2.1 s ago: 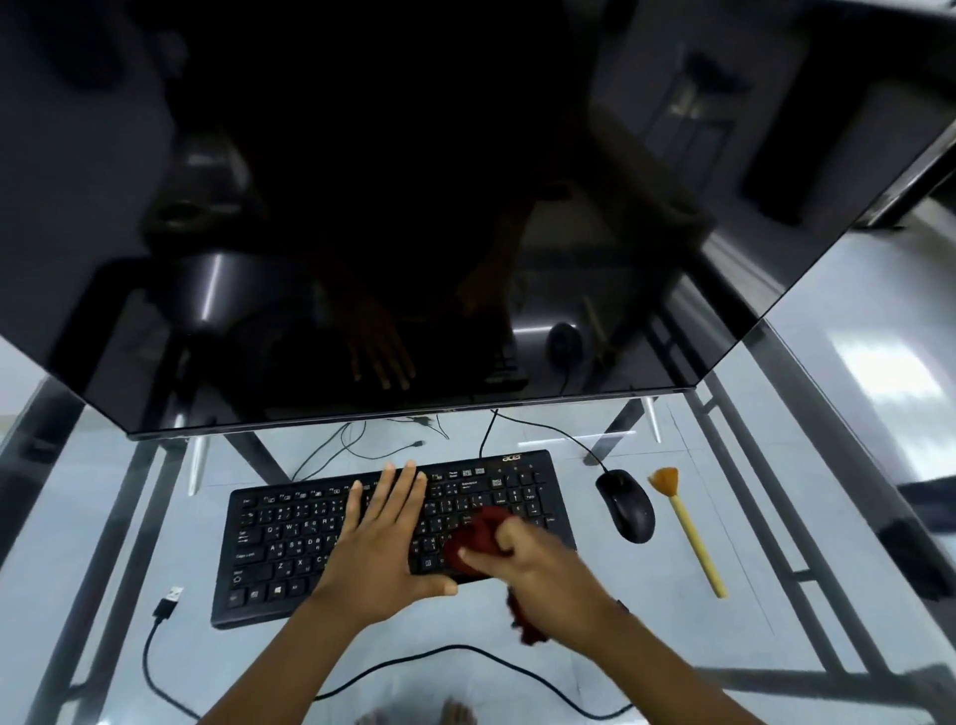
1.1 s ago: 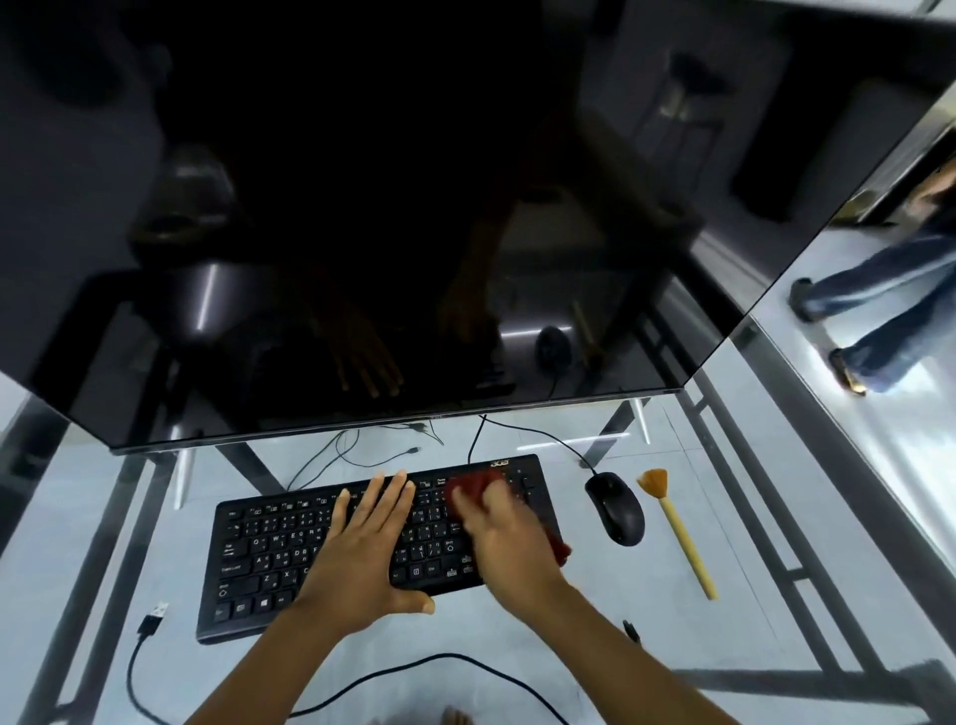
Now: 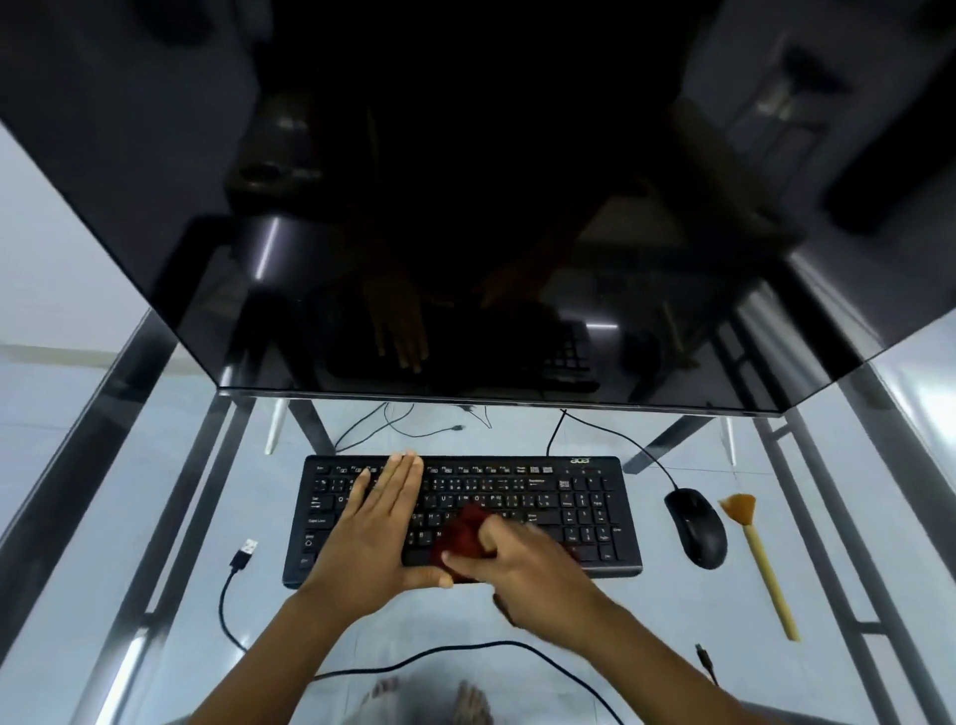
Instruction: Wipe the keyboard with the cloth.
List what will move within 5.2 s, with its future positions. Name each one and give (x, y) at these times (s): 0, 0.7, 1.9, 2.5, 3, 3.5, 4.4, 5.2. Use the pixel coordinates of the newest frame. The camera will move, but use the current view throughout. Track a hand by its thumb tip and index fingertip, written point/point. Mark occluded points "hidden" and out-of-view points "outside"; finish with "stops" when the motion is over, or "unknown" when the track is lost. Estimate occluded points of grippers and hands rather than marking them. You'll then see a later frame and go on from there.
red cloth: (463, 538) (409, 506) (344, 446) (528, 478) (366, 446) (385, 481) (313, 541) (419, 501)
left hand: (459, 578)/(418, 458) (370, 566)/(332, 438) (353, 564)/(294, 444) (349, 564)/(300, 449) (350, 566)/(297, 448) (327, 580)/(295, 446) (324, 582)/(292, 445) (322, 589)/(297, 449)
right hand: (467, 577)/(464, 557) (404, 538)/(404, 537) (340, 477)/(326, 456) (546, 487)/(531, 445) (377, 473)/(360, 439) (378, 482)/(380, 457) (325, 577)/(294, 549) unknown

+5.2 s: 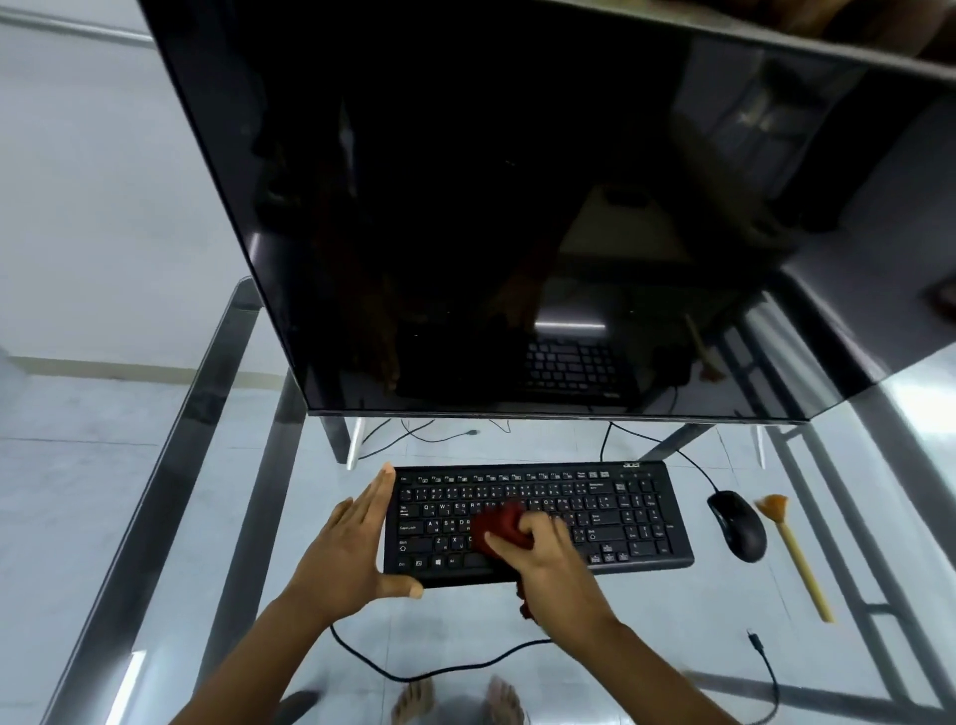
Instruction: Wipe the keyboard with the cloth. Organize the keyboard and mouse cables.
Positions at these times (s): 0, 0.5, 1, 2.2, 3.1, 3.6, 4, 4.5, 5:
red cloth: (505, 511) (551, 490) (608, 518) (850, 544) (858, 570) stops
black keyboard: (536, 522) (536, 522) (536, 522) (536, 522) (555, 519) (543, 510) (533, 497) (523, 460) (522, 452)
left hand: (430, 593)/(389, 465) (518, 559)/(488, 473) (594, 550)/(561, 486) (812, 551)/(776, 484) (472, 505)/(429, 477) (445, 501)/(411, 474) (406, 501)/(397, 513) (441, 507)/(375, 482) (425, 491)/(384, 473)

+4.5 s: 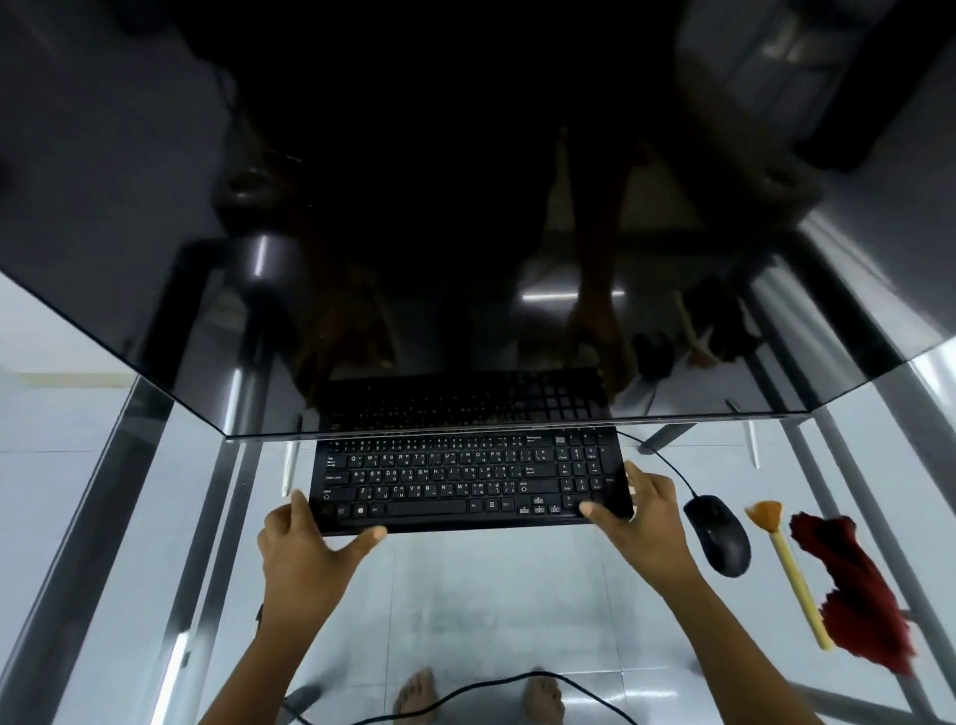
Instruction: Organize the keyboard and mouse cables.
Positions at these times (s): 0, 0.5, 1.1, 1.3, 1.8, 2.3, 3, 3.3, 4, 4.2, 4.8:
black wired mouse: (719, 535) (719, 535) (699, 515) (706, 482) (718, 445) (730, 461) stops
black USB cable: (481, 685) (481, 685) (481, 685) (481, 685) (481, 685) (481, 685) outside (570, 397) hidden hidden hidden
left hand: (380, 534)/(312, 507) (366, 515)/(323, 497) (427, 518)/(366, 478) (436, 504)/(375, 474) (456, 500)/(382, 479) (321, 597)/(264, 597) (307, 370)/(317, 335) (576, 390)/(536, 425) unknown
right hand: (583, 509)/(611, 470) (586, 500)/(612, 445) (705, 558)/(710, 510) (702, 510)/(718, 476) (708, 460)/(731, 432) (631, 517)/(635, 477) (325, 495)/(313, 577) (540, 304)/(553, 384) unknown

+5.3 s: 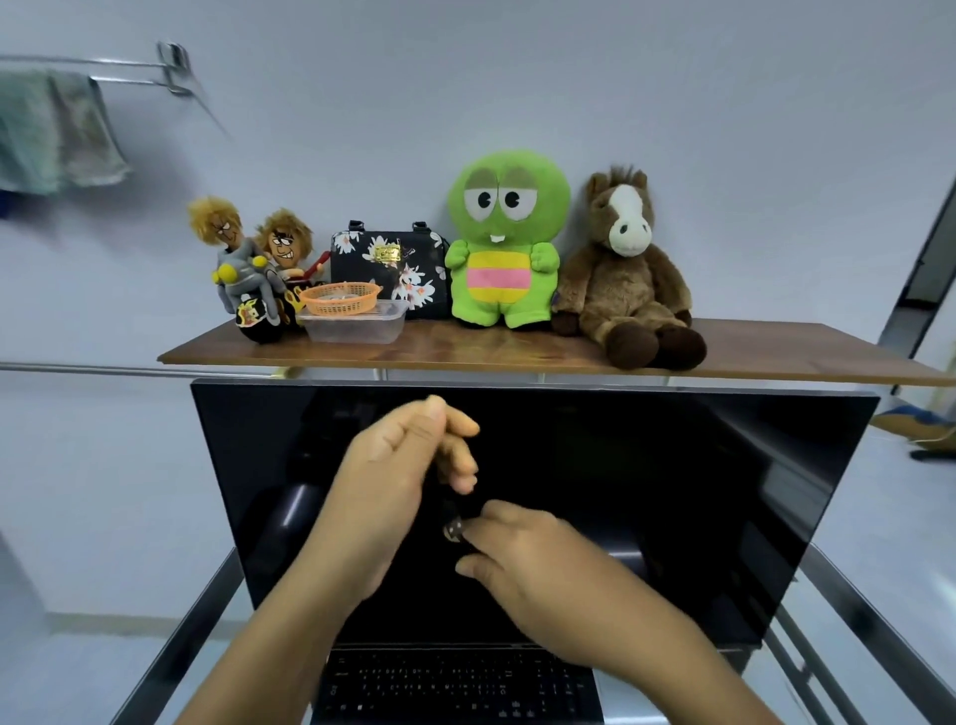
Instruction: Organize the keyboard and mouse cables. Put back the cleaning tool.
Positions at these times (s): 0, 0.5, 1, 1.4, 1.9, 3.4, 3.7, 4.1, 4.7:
black USB cable: (450, 511) (508, 555) (514, 538) (550, 550) (621, 651) (633, 684) stops
small yellow brush: outside outside outside outside outside outside outside outside (769, 710)
left hand: (440, 404)/(475, 436) (500, 478)/(503, 551) (489, 470)/(514, 524) (529, 536)/(539, 539) (596, 649)/(605, 658) (632, 690)/(613, 680) outside outside (768, 679)/(760, 694)
right hand: (451, 554)/(446, 541) (506, 473)/(508, 480) (511, 521)/(493, 541) (559, 506)/(538, 537) (634, 641)/(620, 648) (680, 695)/(682, 673) outside outside (843, 679)/(844, 682)

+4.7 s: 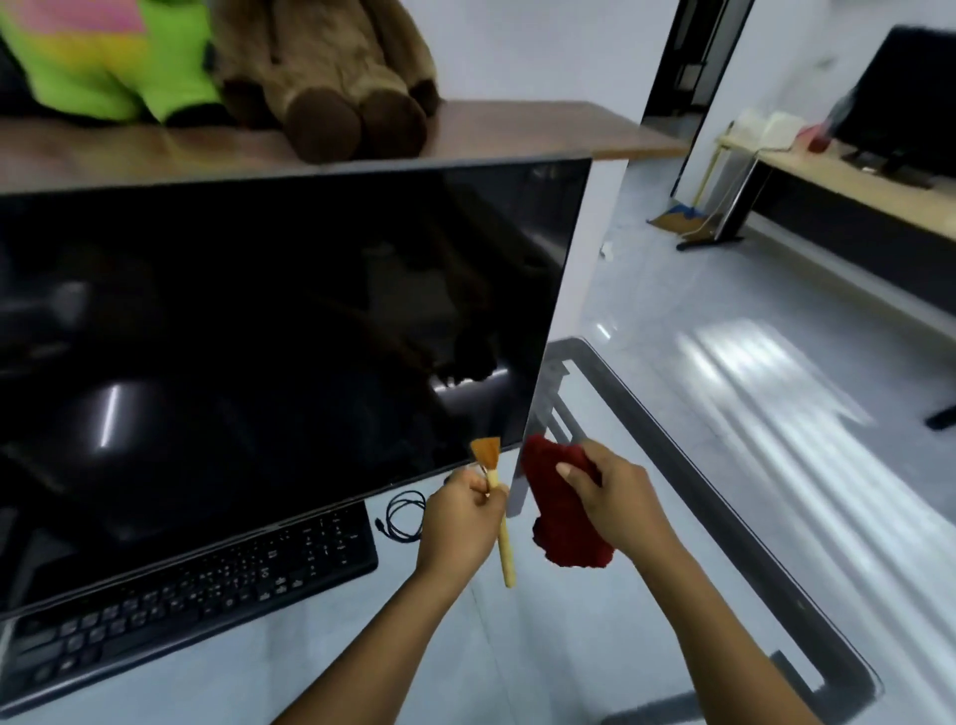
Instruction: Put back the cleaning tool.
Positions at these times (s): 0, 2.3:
red cloth: (565, 505) (517, 124)
small yellow brush: (497, 511) (474, 135)
left hand: (502, 482)/(495, 498) (472, 113)/(454, 132)
right hand: (559, 463)/(561, 465) (505, 99)/(498, 114)

